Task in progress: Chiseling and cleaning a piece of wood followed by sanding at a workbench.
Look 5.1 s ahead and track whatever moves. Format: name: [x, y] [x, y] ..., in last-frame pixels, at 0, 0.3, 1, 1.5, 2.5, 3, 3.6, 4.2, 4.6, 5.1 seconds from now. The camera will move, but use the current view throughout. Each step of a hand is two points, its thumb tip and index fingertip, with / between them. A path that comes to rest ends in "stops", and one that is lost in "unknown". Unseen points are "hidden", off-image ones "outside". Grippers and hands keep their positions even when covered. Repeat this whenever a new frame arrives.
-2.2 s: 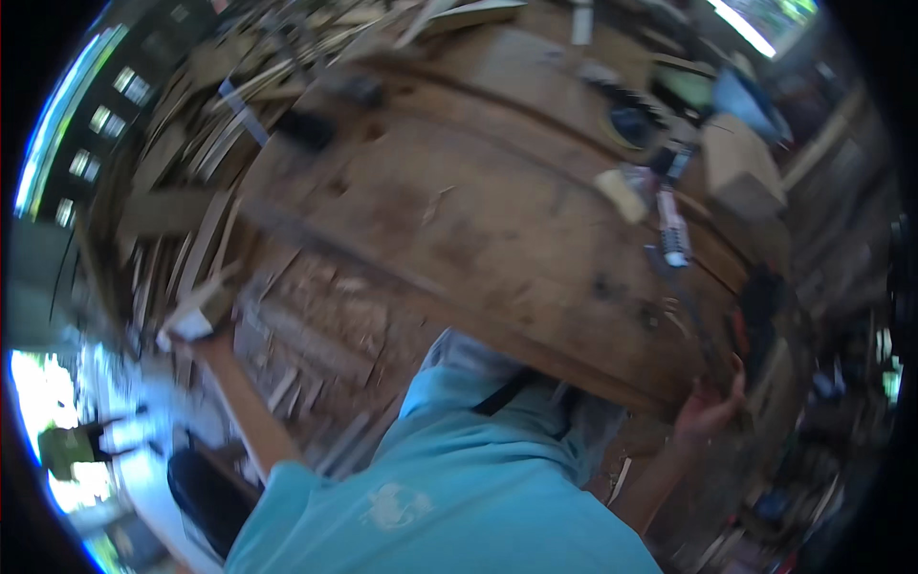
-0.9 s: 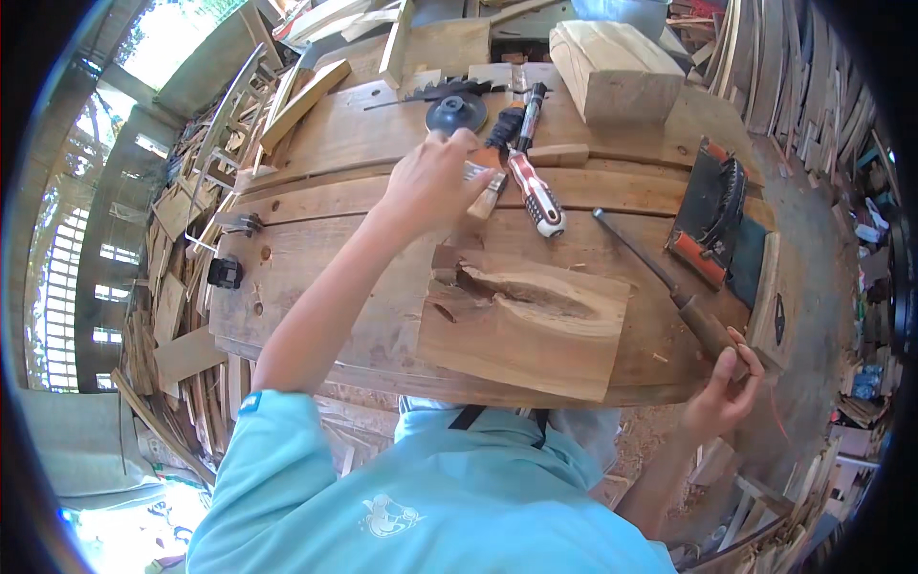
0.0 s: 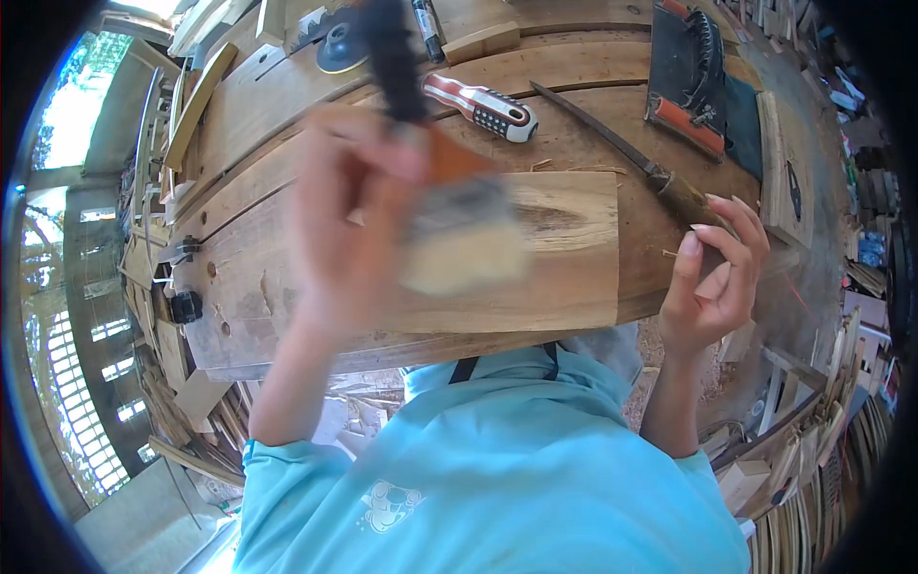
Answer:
wooden board with a knot hole: [534, 251] [534, 251] [476, 256] [421, 330] [406, 172] [410, 161] [305, 243] [372, 288] [376, 279] [376, 279]
paintbrush with black-wrapped handle: [423, 165] [399, 169] [256, 226] [253, 314] [304, 235] [300, 206] [230, 290] [286, 316] [277, 265] [277, 265]
left hand: [416, 148]/[388, 173] [416, 212]/[369, 175] [275, 218]/[250, 216] [261, 310]/[237, 306] [301, 235]/[289, 227] [305, 213]/[294, 200] [228, 282]/[217, 280] [279, 317]/[257, 314] [273, 260]/[264, 252] [275, 255]/[266, 242]
right hand: [692, 233]/[703, 224] [675, 274]/[688, 264] [538, 322]/[491, 226] [525, 379]/[477, 308] [465, 146]/[466, 137] [461, 132]/[457, 123] [376, 266]/[389, 220] [455, 322]/[416, 293] [454, 330]/[429, 278] [457, 336]/[426, 282]

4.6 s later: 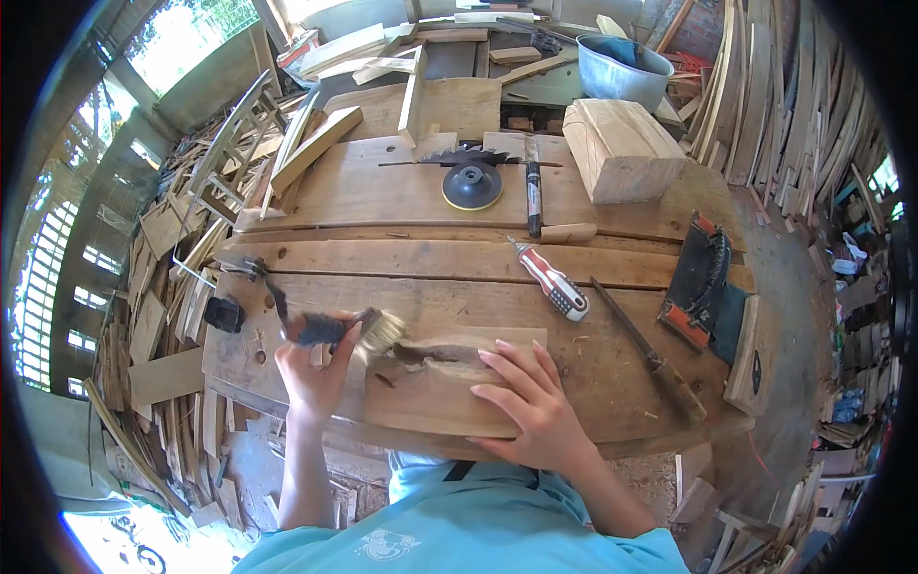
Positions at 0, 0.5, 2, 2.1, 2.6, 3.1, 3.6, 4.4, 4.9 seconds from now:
paintbrush with black-wrapped handle: [341, 331] [347, 328] [403, 347] [367, 326] [403, 358] [378, 331] [377, 323] [289, 309] [302, 298]
small brass screw: [650, 415] [650, 415] [650, 415] [650, 415] [650, 415] [650, 415] [650, 415] [614, 407] [591, 401]
left hand: [355, 330]/[350, 319] [359, 327]/[358, 314] [422, 352]/[421, 342] [381, 331]/[379, 322] [417, 365]/[406, 350] [396, 337]/[386, 320] [393, 329]/[391, 316] [308, 305]/[298, 292] [319, 298]/[310, 287]

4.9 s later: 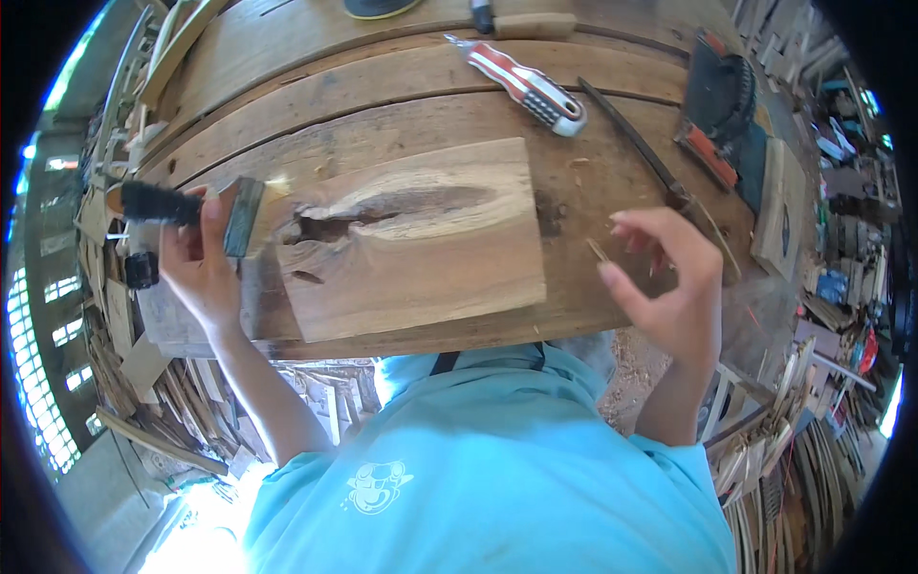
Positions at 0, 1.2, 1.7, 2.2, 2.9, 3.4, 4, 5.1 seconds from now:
paintbrush with black-wrapped handle: [194, 210] [148, 381] [169, 266] [168, 381] [181, 292] [200, 130] [212, 108] [227, 119]
small brass screw: [597, 250] [613, 217] [604, 213] [607, 227] [597, 240] [600, 226] [596, 195] [722, 290]
left hand: [210, 199]/[203, 190] [155, 371]/[151, 382] [174, 257]/[171, 267] [169, 372]/[168, 371] [183, 280]/[177, 279] [216, 117]/[198, 96] [218, 99]/[208, 83] [240, 114]/[231, 94]
right hand: [623, 267]/[629, 231] [627, 232]/[628, 207] [616, 227]/[617, 190] [623, 237]/[625, 210] [615, 254]/[623, 237] [614, 247]/[617, 219] [609, 210]/[615, 189] [720, 302]/[727, 287]

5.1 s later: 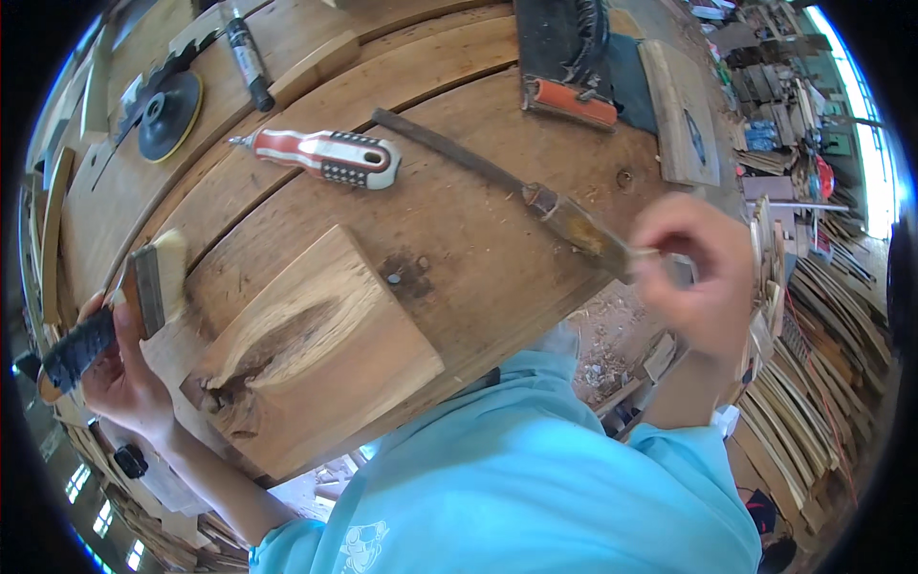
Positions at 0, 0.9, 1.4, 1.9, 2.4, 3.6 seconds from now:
paintbrush with black-wrapped handle: [112, 321] [446, 301] [674, 348] [677, 332] [652, 355] [583, 379]
wood-handled chisel: [534, 197] [600, 148] [637, 153] [633, 131] [543, 153] [504, 172]
small brass screw: [641, 253] [584, 247] hidden hidden hidden hidden
left hand: [119, 311]/[103, 296] [464, 289]/[470, 235] [657, 367]/[685, 330] [656, 365]/[687, 340] [632, 393]/[666, 355] [589, 397]/[618, 368]
right hand: [645, 261]/[647, 243] [652, 201]/[659, 177] [687, 191]/[688, 163] [689, 174]/[687, 138] [609, 208]/[616, 166] [628, 204]/[627, 168]

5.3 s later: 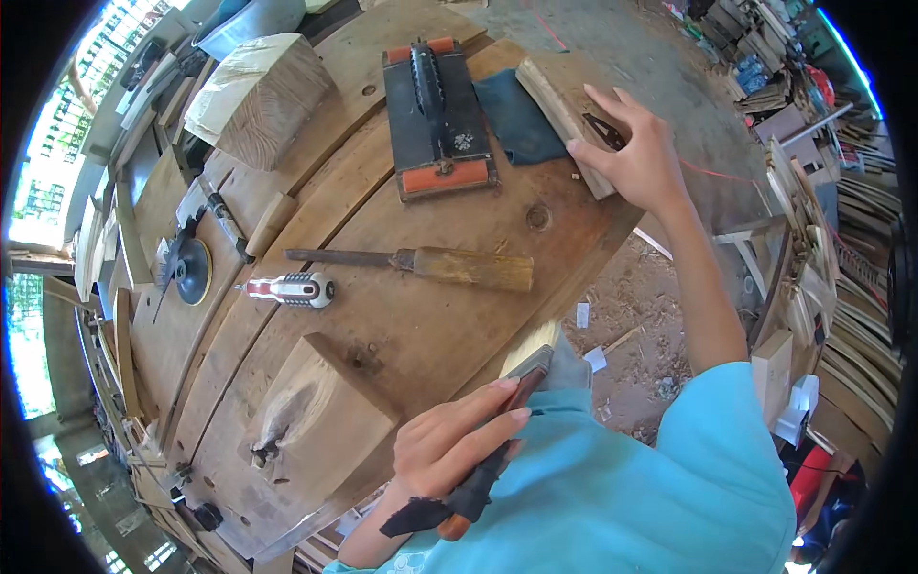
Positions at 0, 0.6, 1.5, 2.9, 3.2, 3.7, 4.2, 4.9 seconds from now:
paintbrush with black-wrapped handle: [502, 428] [438, 421] [185, 510] [719, 241] [582, 197] [727, 159] [676, 190] [685, 221]
wood block with black metal plate: [581, 122] [582, 90] [197, 388] [214, 371] stops
blue sandpaper sheet: [516, 118] [516, 118] [516, 118] [793, 193] [750, 232] [764, 254] [742, 243] [739, 251]
left hand: [513, 441]/[520, 415] [452, 434]/[442, 411] [177, 559]/[174, 540] [685, 245]/[697, 226] [602, 204]/[584, 194] [699, 179]/[679, 161] [660, 214]/[633, 194] [645, 240]/[638, 208]
right hand: [578, 143]/[595, 84] [657, 84]/[583, 75] [238, 410]/[209, 381] [812, 199]/[807, 192] [775, 235]/[772, 231] [791, 263]/[785, 254] [774, 254]/[768, 245] [769, 266]/[768, 258]

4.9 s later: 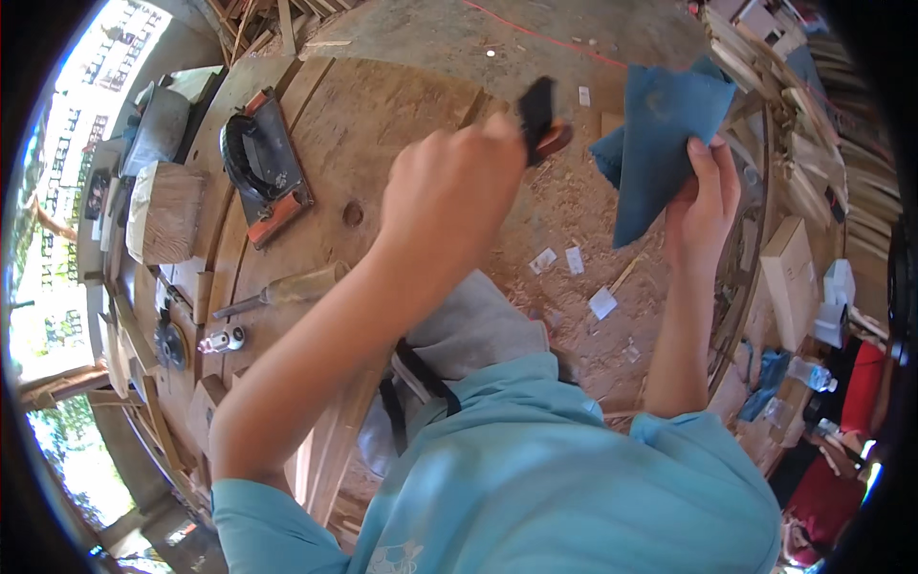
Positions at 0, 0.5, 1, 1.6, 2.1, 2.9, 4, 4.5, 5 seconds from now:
paintbrush with black-wrapped handle: [542, 136] [277, 96] [473, 175] [460, 164] [406, 76] [215, 201] [199, 254] [207, 179] [187, 278]
wood block with black metal plate: [205, 406] [205, 406] [205, 406] [205, 406] [205, 406] [205, 406] [205, 406] [219, 416] [211, 433]
blue sandpaper sheet: [660, 141] [652, 167] [482, 242] [510, 206] [459, 117] [249, 214] [226, 258] [240, 192] [209, 288]
black and orange hand sander: [264, 165] [264, 165] [264, 165] [283, 158] [278, 416] [280, 445] stops
small wooden stick: [202, 296] [202, 296] [202, 296] [202, 296] [202, 296] [198, 292] [194, 418] [214, 426] [210, 440]
left hand: [495, 180]/[472, 149] [298, 81]/[272, 98] [435, 251]/[421, 187] [270, 123]/[239, 111] [272, 453]/[243, 410] [201, 311]/[187, 302] [203, 414]/[192, 424] [233, 429]/[193, 401] [195, 429]/[180, 414]
right hand: [695, 143]/[695, 134] [672, 174]/[676, 135] [426, 243]/[448, 168] [470, 159]/[482, 104] [417, 16]/[411, 3] [209, 204]/[211, 185] [196, 254]/[198, 242] [200, 182]/[203, 167] [181, 280]/[184, 269]

